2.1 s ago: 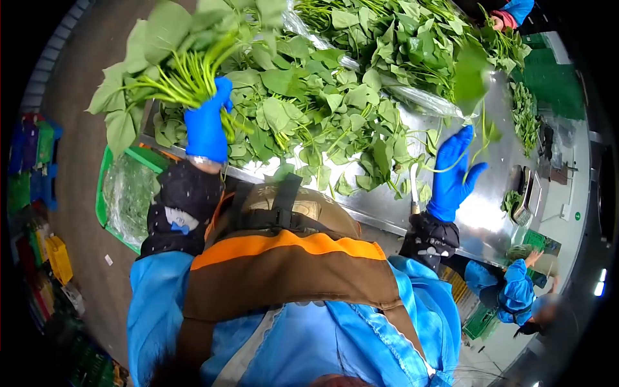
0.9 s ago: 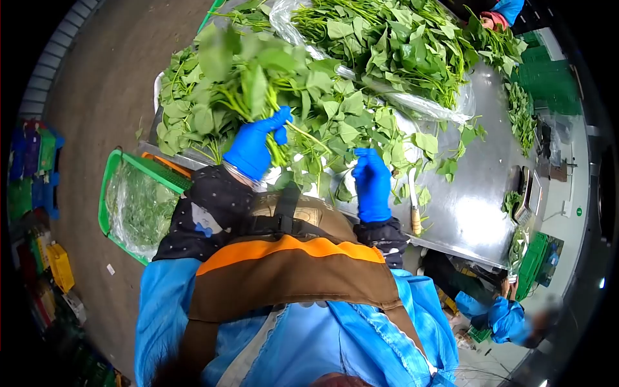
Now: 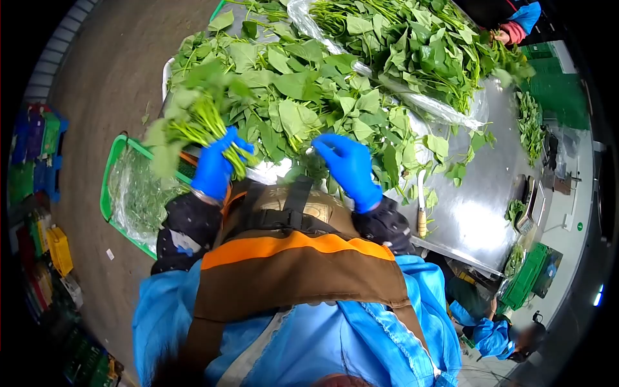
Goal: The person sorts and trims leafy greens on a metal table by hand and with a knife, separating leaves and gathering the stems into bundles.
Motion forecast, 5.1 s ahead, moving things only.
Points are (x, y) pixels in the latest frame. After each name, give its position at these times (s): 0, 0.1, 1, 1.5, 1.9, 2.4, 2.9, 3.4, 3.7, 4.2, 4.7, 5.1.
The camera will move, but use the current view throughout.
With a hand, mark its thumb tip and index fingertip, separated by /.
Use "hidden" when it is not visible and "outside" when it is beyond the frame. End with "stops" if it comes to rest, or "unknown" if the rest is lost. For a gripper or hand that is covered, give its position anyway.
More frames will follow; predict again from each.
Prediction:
bundle of leafy stems: (198, 118) (214, 127) (293, 90) (269, 80) (232, 79) (200, 76) (205, 82) (262, 83) (260, 86) (258, 86) (233, 123) (219, 93)
left hand: (229, 129)/(237, 135) (253, 156)/(257, 160) (316, 123)/(323, 119) (297, 109)/(298, 112) (263, 88)/(271, 96) (231, 83)/(244, 88) (232, 91)/(241, 85) (289, 111)/(290, 101) (296, 115)/(295, 106) (299, 114)/(296, 112) (276, 171)/(276, 157) (256, 105)/(268, 113)
right hand: (317, 147)/(321, 142) (302, 147)/(313, 148) (324, 174)/(333, 172) (332, 146)/(325, 147) (370, 200)/(367, 197) (300, 147)/(308, 144) (377, 118)/(363, 119) (311, 155)/(312, 144) (299, 145)/(303, 135) (306, 145)/(314, 134) (314, 128)/(316, 132) (375, 80)/(381, 79)

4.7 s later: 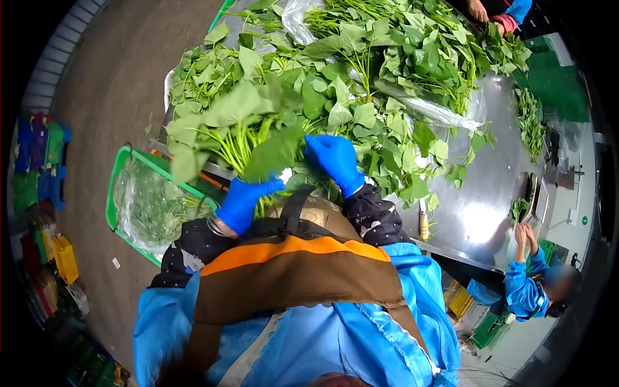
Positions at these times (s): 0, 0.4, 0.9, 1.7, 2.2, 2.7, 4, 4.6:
bundle of leafy stems: (232, 135) (217, 107) (249, 71) (311, 83) (374, 96) (463, 163) (492, 204) (492, 204)
left hand: (274, 181)/(274, 168) (252, 118)/(264, 126) (275, 104)/(277, 81) (346, 125)/(345, 108) (404, 122)/(404, 111) (446, 206)/(451, 189) (498, 331)/(508, 320) (305, 148)/(286, 135)
right hand: (311, 137)/(313, 141) (370, 86)/(376, 85) (354, 84)/(358, 83) (352, 121)/(347, 114) (416, 199)/(414, 181) (456, 188)/(447, 177) (500, 194)/(509, 187) (325, 171)/(314, 170)

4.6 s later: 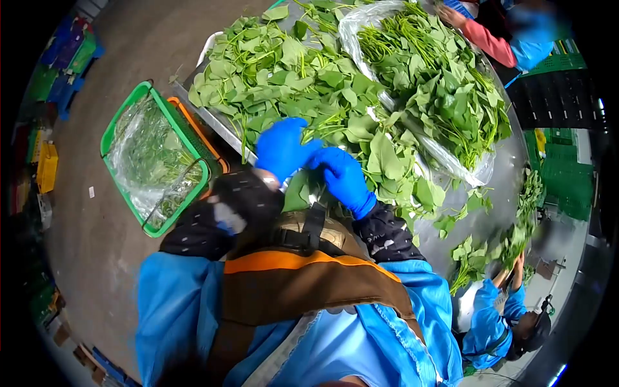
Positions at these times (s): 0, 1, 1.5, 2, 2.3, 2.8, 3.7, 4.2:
bundle of leafy stems: hidden (335, 121) (375, 87) (347, 81) (405, 99) (272, 47) (286, 73) (315, 73)
left hand: (317, 142)/(304, 123) (296, 144)/(304, 142) (340, 119)/(343, 101) (327, 137)/(317, 142) (288, 89)/(303, 92) (294, 79)/(306, 91) (316, 119)/(324, 124) (301, 128)/(307, 133)
right hand: (328, 169)/(318, 165) (356, 106)/(339, 114) (387, 73)/(379, 76) (331, 110)/(333, 109) (363, 111)/(360, 111) (355, 128)/(353, 138) (320, 148)/(325, 144) (306, 121)/(307, 114)

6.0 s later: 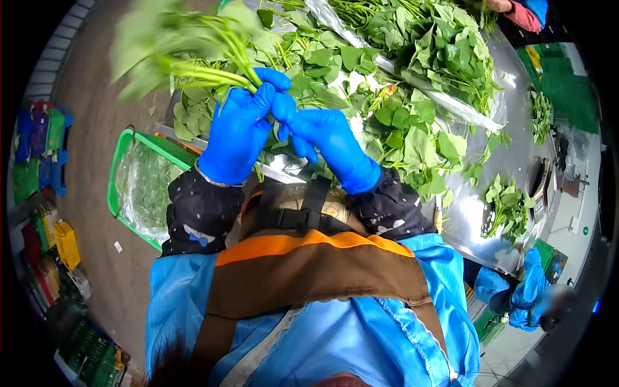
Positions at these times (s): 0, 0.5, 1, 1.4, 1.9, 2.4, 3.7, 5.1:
bundle of leafy stems: (189, 53) (108, 143) (179, 120) (227, 104) (246, 97) (149, 123) (190, 115) (197, 95)
left hand: (269, 91)/(283, 84) (106, 134)/(121, 107) (231, 135)/(248, 115) (286, 145)/(308, 128) (286, 152)/(309, 149) (199, 114)/(211, 101) (227, 125)/(244, 115) (223, 106)/(239, 90)
right hand: (290, 125)/(284, 137) (263, 169)/(287, 173) (313, 130)/(298, 139) (297, 155)/(292, 168) (290, 126)/(286, 120) (340, 106)/(339, 106) (348, 108)/(348, 103) (329, 140)/(331, 137)

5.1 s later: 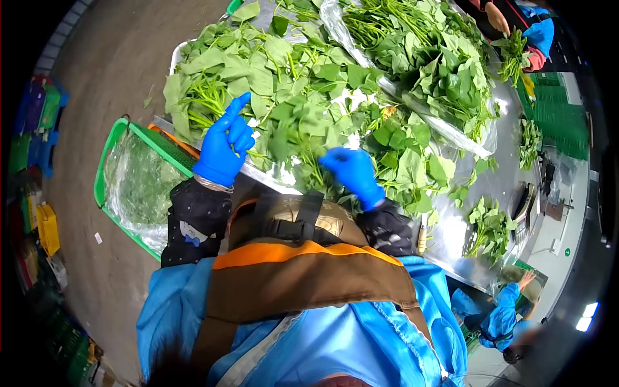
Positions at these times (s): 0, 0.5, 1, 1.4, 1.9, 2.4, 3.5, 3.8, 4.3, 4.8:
bundle of leafy stems: (208, 95) (239, 99) (262, 100) (275, 97) (259, 111) (237, 105) (249, 100) (258, 89) (286, 104) (299, 106)
left hand: (233, 110)/(250, 96) (298, 128)/(308, 121) (313, 145)/(314, 148) (309, 136)/(321, 129) (302, 140)/(314, 138) (272, 132)/(284, 122) (295, 128)/(307, 126) (316, 130)/(326, 130) (339, 153)/(342, 158) (330, 144)/(338, 150)
right hand: (330, 155)/(332, 152) (342, 124)/(344, 123) (361, 116)/(354, 122) (320, 145)/(317, 141) (442, 201)/(447, 193) (380, 183)/(374, 169) (385, 151)/(390, 140) (391, 154)/(385, 149) (402, 130)/(400, 123) (345, 169)/(342, 162)

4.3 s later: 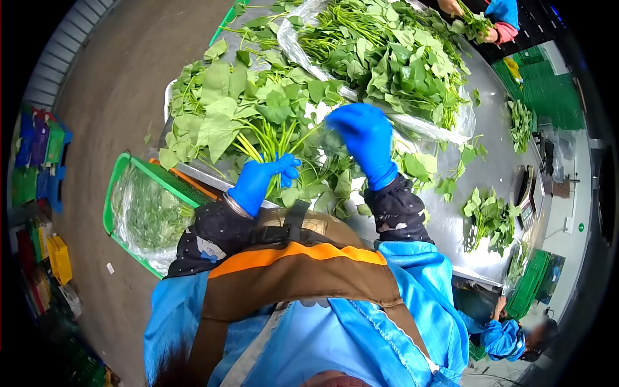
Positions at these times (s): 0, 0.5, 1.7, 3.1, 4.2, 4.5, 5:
bundle of leafy stems: (247, 126) (261, 125) (487, 188) (473, 218) stops
pile of loose leaves: (251, 97) (251, 97) (251, 97) (251, 97) (183, 81) (176, 58) (177, 63)
left hand: (289, 158)/(297, 163) (285, 153)/(295, 158) (416, 235)/(412, 238) (418, 223)/(415, 223) (215, 105)/(215, 84) (182, 73)/(182, 56) (238, 100)/(240, 79)
right hand: (341, 127)/(336, 121) (299, 173)/(299, 168) (477, 209)/(473, 206) (480, 242)/(488, 238) (319, 161)/(322, 150) (300, 167)/(305, 156) (345, 106)/(345, 96)

